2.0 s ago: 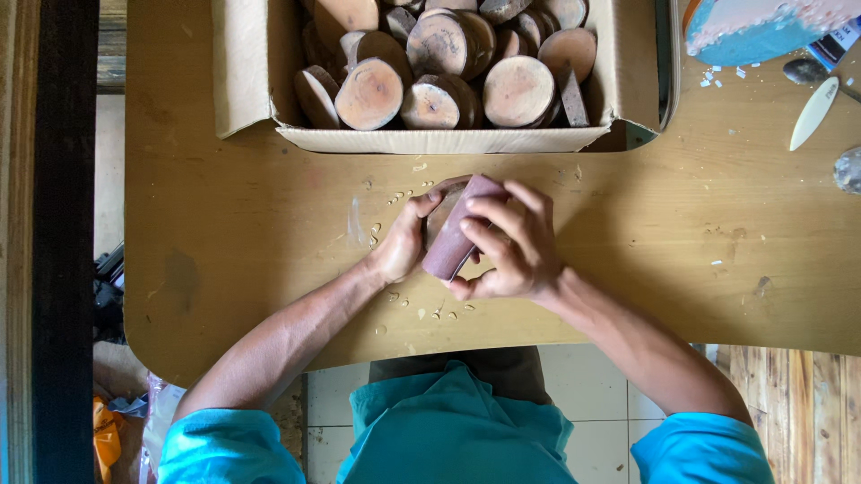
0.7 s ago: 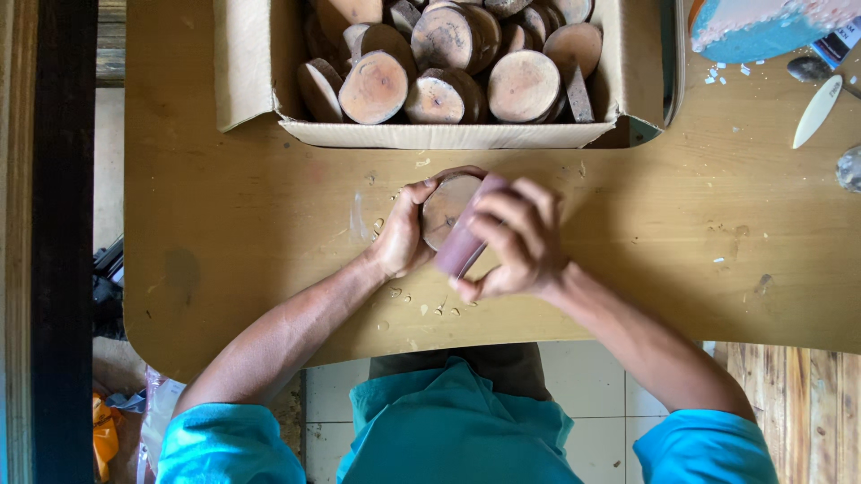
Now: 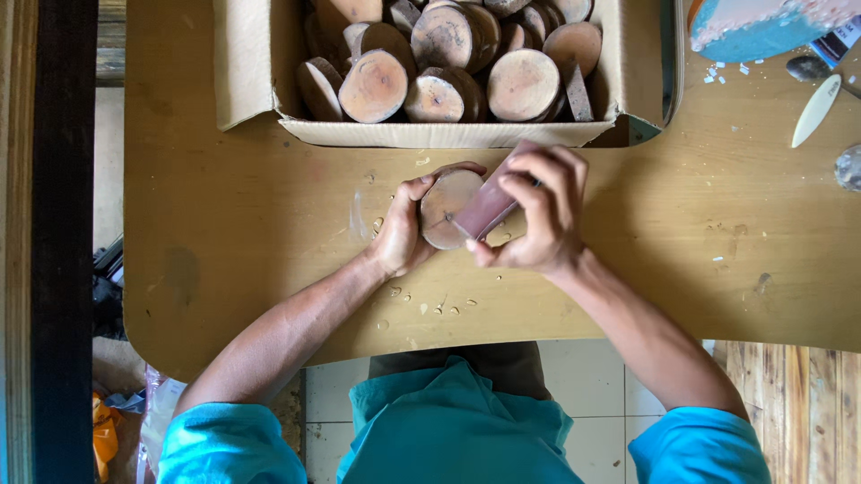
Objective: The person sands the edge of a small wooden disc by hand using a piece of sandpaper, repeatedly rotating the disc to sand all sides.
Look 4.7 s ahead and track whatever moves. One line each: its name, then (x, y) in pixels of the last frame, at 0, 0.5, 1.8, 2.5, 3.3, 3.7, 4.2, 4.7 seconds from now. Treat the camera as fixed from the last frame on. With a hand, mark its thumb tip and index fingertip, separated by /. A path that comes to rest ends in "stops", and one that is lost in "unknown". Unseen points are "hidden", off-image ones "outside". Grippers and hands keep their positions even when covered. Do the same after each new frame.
maroon sandpaper block: (498, 191) (506, 181) (494, 178) (472, 216) (506, 172) (491, 187) (496, 181) (500, 178)
left hand: (430, 178)/(470, 162) (428, 177)/(473, 163) (433, 179)/(472, 163) (461, 202)/(495, 184) (455, 190)/(490, 174) (449, 184)/(484, 168) stops
right hand: (467, 244)/(501, 182) (467, 234)/(507, 172) (464, 234)/(498, 167) (450, 270)/(478, 217) (470, 222)/(517, 165) (458, 238)/(498, 182) (462, 230)/(503, 178) (465, 229)/(509, 173)

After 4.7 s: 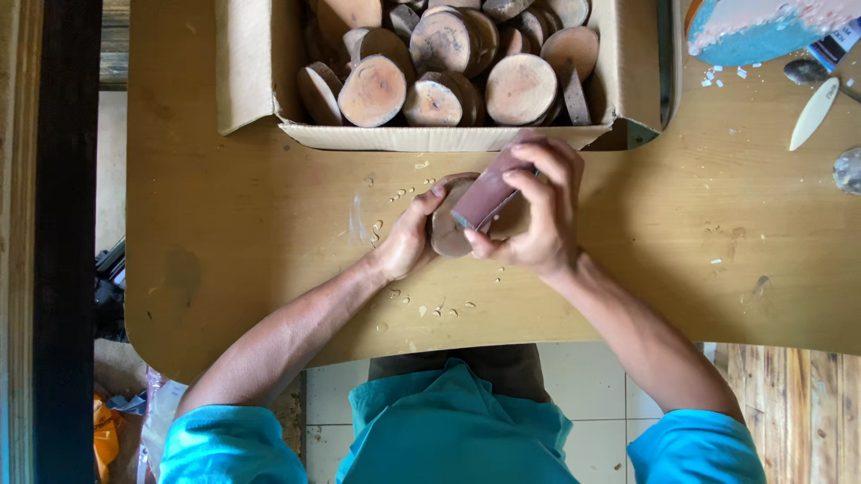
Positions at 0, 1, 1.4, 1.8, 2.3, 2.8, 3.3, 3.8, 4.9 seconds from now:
maroon sandpaper block: (496, 181) (484, 196) (495, 182) (476, 207) (486, 194) (486, 194) (483, 196) (477, 202) (464, 217)
left hand: (441, 188)/(475, 171) (441, 188)/(478, 172) (442, 187)/(475, 170) (441, 192)/(480, 176) (442, 193)/(479, 174) (442, 190)/(478, 171) (448, 191)/(480, 171) (443, 187)/(479, 169) (443, 177)/(484, 191)
right hand: (462, 232)/(505, 177) (452, 247)/(488, 194) (461, 230)/(502, 176) (448, 253)/(479, 204) (454, 244)/(492, 192) (455, 244)/(490, 191) (454, 245)/(489, 193) (451, 251)/(483, 198) (441, 268)/(466, 221)

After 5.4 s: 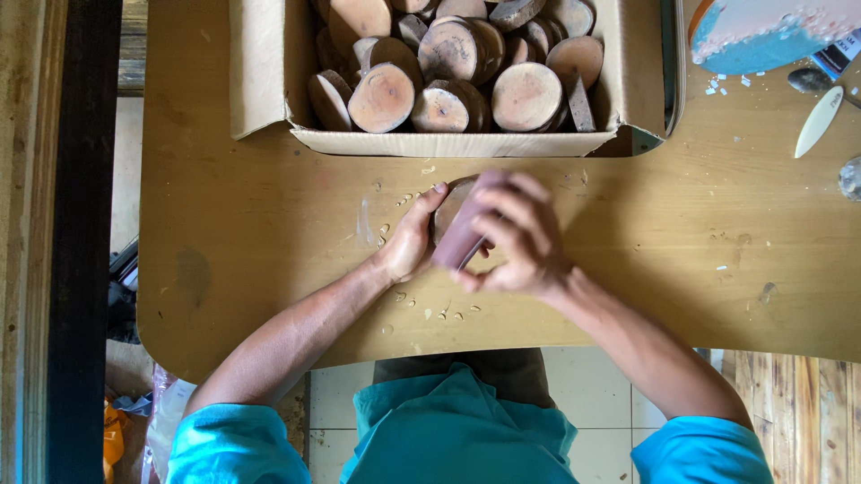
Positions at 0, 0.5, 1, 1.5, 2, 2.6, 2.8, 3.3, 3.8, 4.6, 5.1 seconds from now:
round wooden disc: (459, 218) (460, 216) (450, 212) (476, 202) (477, 206) (489, 217) (492, 221) (490, 216) (489, 214) (489, 217) (491, 223)
maroon sandpaper block: (471, 221) (478, 211) (525, 190) (533, 166) (485, 222) (508, 201) (518, 190) (507, 197) (508, 197) (523, 179) (533, 172)
left hand: (451, 173)/(489, 199) (443, 182)/(487, 177) (451, 190)/(451, 164) (486, 264)/(451, 143) (482, 265)/(465, 159) (478, 255)/(482, 172) (483, 260)/(487, 171) (486, 256)/(486, 165) (486, 254)/(483, 163) (489, 254)/(489, 162) (490, 266)/(493, 175)
right hand: (449, 273)/(474, 223) (453, 263)/(482, 214) (490, 251)/(536, 191) (498, 213)/(539, 161) (465, 281)/(481, 220) (471, 254)/(506, 196) (482, 240)/(518, 185) (474, 249)/(507, 191) (473, 243)/(506, 190) (484, 230)/(522, 176) (497, 215)/(541, 165)

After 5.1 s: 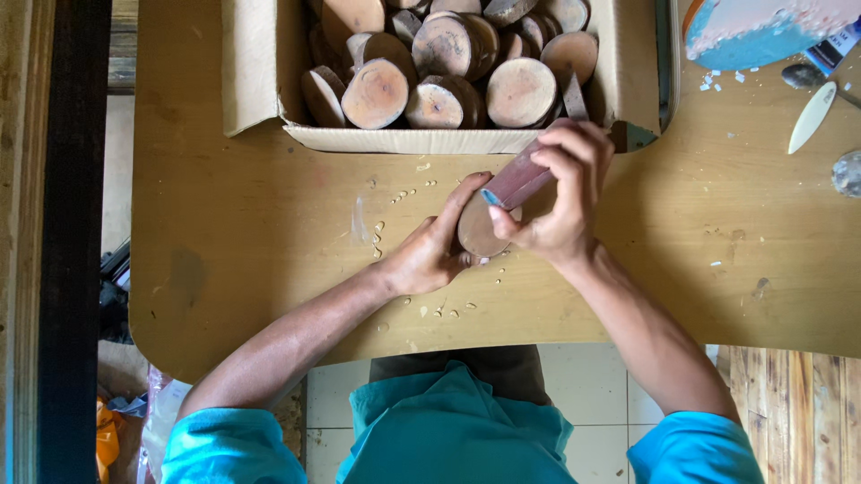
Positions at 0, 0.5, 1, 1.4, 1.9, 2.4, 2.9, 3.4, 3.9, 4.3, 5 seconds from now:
round wooden disc: (486, 219) (485, 218) (478, 207) (480, 204) (476, 201) (474, 198) (467, 196) (472, 198) (482, 212) (488, 220) (482, 213)
maroon sandpaper block: (527, 168) (525, 169) (513, 180) (528, 166) (529, 169) (528, 171) (524, 173) (509, 193) (491, 208) (503, 200) (496, 204)
left hand: (484, 263)/(488, 171) (481, 262)/(481, 173) (476, 248)/(465, 158) (481, 248)/(467, 153) (480, 247)/(461, 155) (482, 241)/(458, 143) (476, 239)/(447, 148) (476, 240)/(451, 150) (472, 254)/(474, 161) (478, 257)/(482, 170) (480, 252)/(472, 161)
right hand: (492, 211)/(535, 161) (485, 210)/(530, 163) (475, 231)/(511, 176) (492, 206)/(536, 155) (490, 214)/(533, 161) (489, 217)/(531, 163) (489, 218)/(528, 167) (474, 243)/(506, 189) (458, 258)/(490, 204) (470, 247)/(505, 191) (467, 256)/(496, 201)

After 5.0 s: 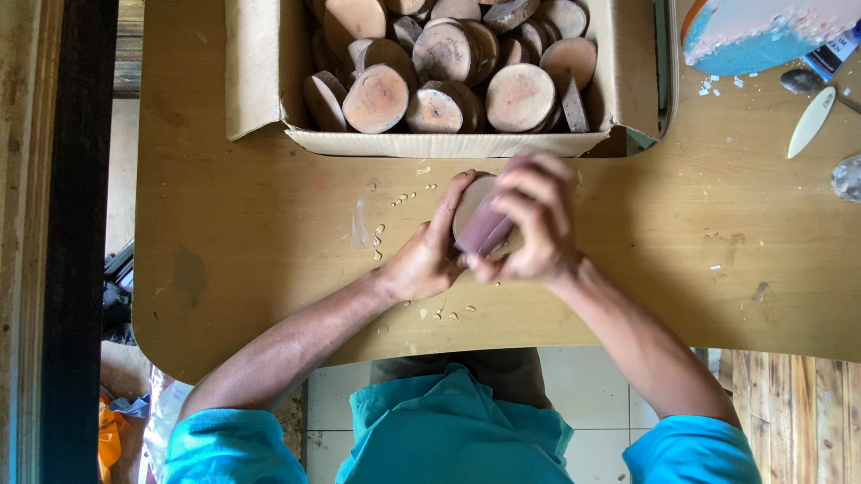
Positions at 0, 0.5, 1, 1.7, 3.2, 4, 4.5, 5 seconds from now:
round wooden disc: (482, 215) (473, 206) (476, 211) (467, 201) (473, 207) stops
maroon sandpaper block: (495, 206) (519, 188) (529, 188) (483, 205) (516, 170) (485, 203) (495, 195) (511, 178)
left hand: (479, 254)/(472, 163) (480, 250)/(454, 164) (482, 252)/(455, 165) (471, 241)/(446, 153) (482, 246)/(456, 159) (467, 244)/(444, 158) stops
right hand: (466, 258)/(495, 204) (484, 238)/(523, 180) (497, 232)/(538, 180) (455, 267)/(485, 205) (482, 223)/(522, 166) (458, 259)/(487, 205) (468, 246)/(499, 194) (479, 229)/(516, 176)

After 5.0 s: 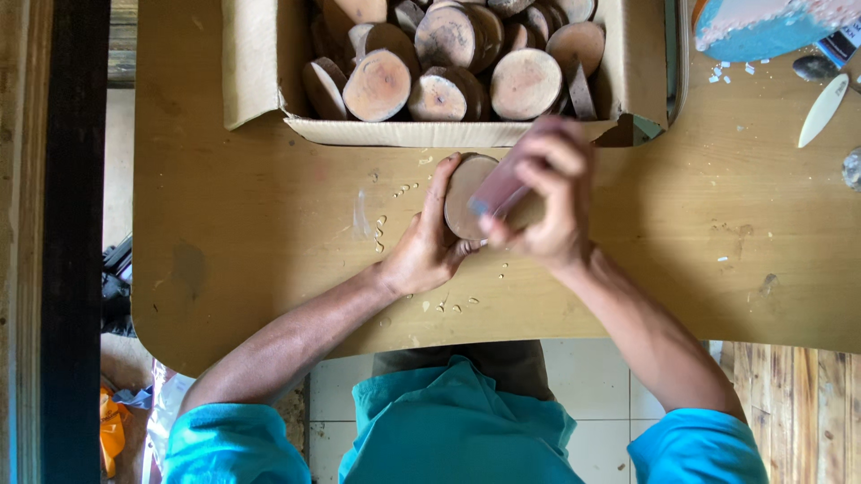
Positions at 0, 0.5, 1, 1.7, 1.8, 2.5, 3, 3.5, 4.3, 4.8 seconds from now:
maroon sandpaper block: (515, 169) (524, 159) (524, 162) (484, 209) (503, 185) (482, 212) (486, 204) (488, 200) (483, 215) (489, 202)
right hand: (482, 222)/(520, 168) (486, 208)/(528, 158) (493, 208)/(531, 161) (459, 259)/(483, 213) (473, 233)/(505, 187) (457, 265)/(481, 214) (456, 257)/(485, 206) (461, 257)/(492, 200) (453, 271)/(481, 214) (457, 260)/(490, 200)

